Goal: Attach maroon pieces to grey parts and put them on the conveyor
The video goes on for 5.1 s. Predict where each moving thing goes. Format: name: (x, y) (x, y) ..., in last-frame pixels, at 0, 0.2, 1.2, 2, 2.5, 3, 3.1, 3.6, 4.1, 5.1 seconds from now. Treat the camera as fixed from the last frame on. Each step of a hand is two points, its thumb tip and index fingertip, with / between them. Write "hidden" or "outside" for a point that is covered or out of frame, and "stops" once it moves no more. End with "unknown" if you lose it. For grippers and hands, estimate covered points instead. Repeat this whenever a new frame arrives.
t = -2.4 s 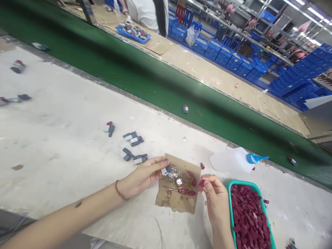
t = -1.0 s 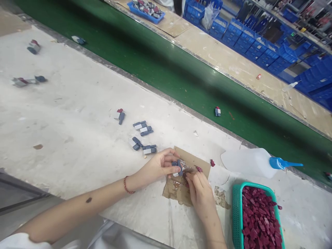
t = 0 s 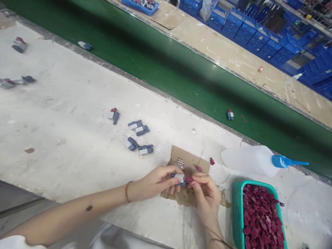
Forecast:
grey plastic part: (178, 178) (178, 179) (194, 140) (212, 104) stops
grey plastic part: (135, 124) (135, 124) (135, 124) (137, 127) (138, 128) (130, 129) (137, 137) (173, 169) (170, 169) (171, 174)
maroon plastic piece: (189, 179) (186, 180) (201, 140) (217, 102) stops
maroon plastic piece: hidden hidden hidden hidden (222, 189) (196, 179) (195, 179) (191, 177) (185, 174) (186, 176)
left hand: (183, 179)/(183, 181) (183, 180)/(183, 182) (187, 137)/(183, 134) (152, 121)/(154, 114) (146, 132)/(143, 129) (137, 131)/(134, 123) (141, 136)/(140, 127) (178, 170)/(178, 159) (176, 180)/(181, 161) (177, 177)/(179, 172)
right hand: (194, 180)/(190, 183) (189, 181)/(186, 184) (248, 198)/(244, 192) (246, 194)/(241, 188) (229, 194)/(222, 187) (200, 180)/(195, 178) (198, 176)/(194, 179) (192, 175)/(193, 178) (186, 173)/(187, 183) (187, 176)/(188, 186)

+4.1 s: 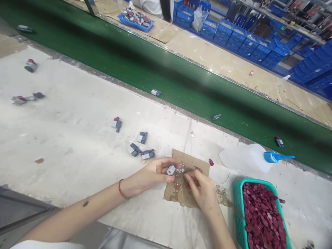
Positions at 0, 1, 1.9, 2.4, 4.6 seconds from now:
grey plastic part: (171, 169) (172, 174) (174, 183) (173, 184) (237, 128)
grey plastic part: (156, 93) (156, 93) (156, 93) (156, 93) (173, 151)
maroon plastic piece: (185, 176) (186, 177) (183, 186) (180, 184) (242, 129)
left hand: (177, 180)/(181, 163) (178, 178)/(179, 174) (176, 186)/(182, 181) (176, 188)/(182, 180) (183, 153)/(182, 148)
right hand: (187, 174)/(188, 184) (187, 177)/(189, 187) (187, 185)/(186, 187) (180, 185)/(180, 189) unknown

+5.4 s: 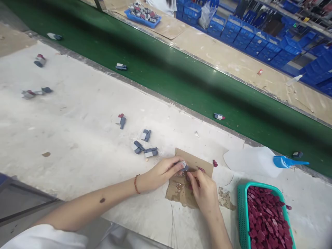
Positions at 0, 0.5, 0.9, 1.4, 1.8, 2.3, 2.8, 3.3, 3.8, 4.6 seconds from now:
grey plastic part: (184, 167) (186, 175) (186, 178) (184, 182) (186, 186) (183, 150) (272, 136) stops
grey plastic part: (121, 66) (121, 66) (121, 66) (121, 66) (121, 66) (121, 66) (121, 66) (184, 97) (188, 172) (180, 170)
maroon plastic piece: (188, 174) (198, 178) (192, 179) (191, 182) (190, 186) (190, 148) (276, 139) stops
maroon plastic piece: hidden hidden hidden hidden hidden hidden (260, 197) (270, 208) (207, 178) (193, 182)
left hand: (184, 163)/(184, 172) (186, 177)/(187, 176) (188, 181)/(187, 179) (188, 185)/(186, 184) (188, 192)/(183, 191) (186, 152)/(185, 151) (182, 102)/(185, 97) (178, 97)/(180, 101) (192, 169)/(189, 164) (187, 174)/(184, 161)
right hand: (191, 173)/(190, 183) (201, 170)/(201, 183) (196, 172)/(196, 183) (196, 175)/(191, 188) (195, 180)/(189, 195) (256, 200)/(252, 199) (256, 195)/(258, 197) (267, 205)/(252, 193) (204, 176)/(205, 175) (195, 183)/(191, 185)

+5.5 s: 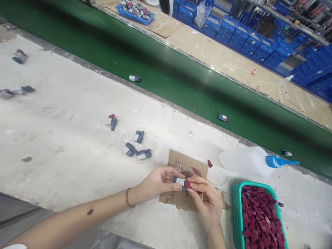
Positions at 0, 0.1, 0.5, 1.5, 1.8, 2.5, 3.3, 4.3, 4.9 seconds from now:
grey plastic part: (179, 182) (180, 182) (179, 186) (188, 103) (255, 135) stops
grey plastic part: (135, 78) (135, 78) (135, 78) (135, 78) (170, 94) (179, 163) (180, 173) (180, 181) (194, 185)
maroon plastic piece: (187, 184) (187, 184) (185, 187) (194, 106) (259, 138) stops
maroon plastic piece: hidden hidden hidden hidden (269, 205) (193, 187) (191, 182) (189, 184) (203, 187)
left hand: (185, 189)/(184, 179) (185, 190)/(184, 181) (182, 192)/(182, 186) (183, 106)/(186, 102) (175, 95)/(175, 92) (185, 159)/(180, 152) (183, 178)/(178, 170) (181, 183)/(182, 180) (184, 180)/(184, 176)
right hand: (190, 187)/(188, 189) (190, 188)/(187, 190) (189, 189)/(185, 193) (245, 190)/(246, 194) (257, 192)/(255, 197) (194, 181)/(192, 184) (194, 179)/(192, 182) (189, 183)/(186, 184) (205, 193)/(200, 191)

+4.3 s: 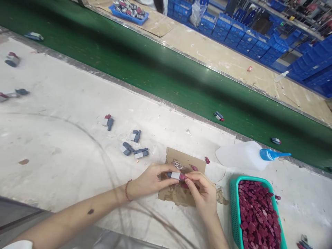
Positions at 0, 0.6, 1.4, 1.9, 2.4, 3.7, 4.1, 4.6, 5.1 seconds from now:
grey plastic part: (174, 175) (184, 176) (266, 145) stops
grey plastic part: (141, 153) (141, 153) (141, 153) (147, 152) (174, 167) (170, 181) (169, 181) (172, 189) (181, 119)
maroon plastic piece: (183, 177) (188, 176) (270, 145) stops
maroon plastic piece: hidden hidden hidden (226, 189) (185, 176) (181, 178) (175, 178) (187, 191) (187, 120)
left hand: (178, 179)/(180, 177) (181, 176)/(181, 172) (173, 117)/(175, 111) (149, 156)/(154, 149) (172, 165)/(173, 161) (177, 185)/(176, 186) (177, 185)/(173, 187) (176, 191)/(174, 191) (185, 121)/(182, 118)
right hand: (187, 178)/(183, 180) (201, 187)/(197, 186) (241, 188)/(237, 187) (228, 189)/(227, 185) (188, 176)/(184, 179) (187, 176)/(184, 178) (181, 179)/(178, 184) (187, 190)/(180, 188) (243, 196)/(241, 198)

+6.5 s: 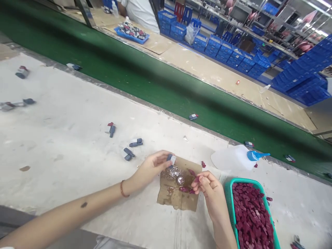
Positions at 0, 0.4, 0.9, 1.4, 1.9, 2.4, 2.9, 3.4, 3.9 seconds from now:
grey plastic part: (171, 159) (169, 167) (166, 168) (169, 178) (171, 182) (170, 187) (176, 157) (181, 112) (189, 115)
grey plastic part: (74, 66) (74, 66) (74, 66) (74, 66) (74, 66) (74, 66) (74, 66) (74, 66) (142, 93)
maroon plastic piece: (198, 179) (180, 178) (181, 177) (184, 179) (178, 182) (176, 187) (183, 158) (185, 110) (193, 113)
left hand: (176, 162)/(174, 158) (176, 174)/(177, 162) (171, 169)/(176, 170) (174, 181)/(175, 182) (176, 185)/(170, 192) (176, 189)/(167, 195) (179, 160)/(176, 160) (176, 115)/(179, 111) (148, 93)/(145, 92)
right hand: (198, 175)/(196, 179) (180, 176)/(180, 182) (182, 176)/(180, 183) (188, 175)/(186, 182) (180, 177)/(180, 185) (179, 185)/(177, 196) (239, 194)/(234, 191) (238, 197)/(232, 194) (245, 195)/(236, 188)

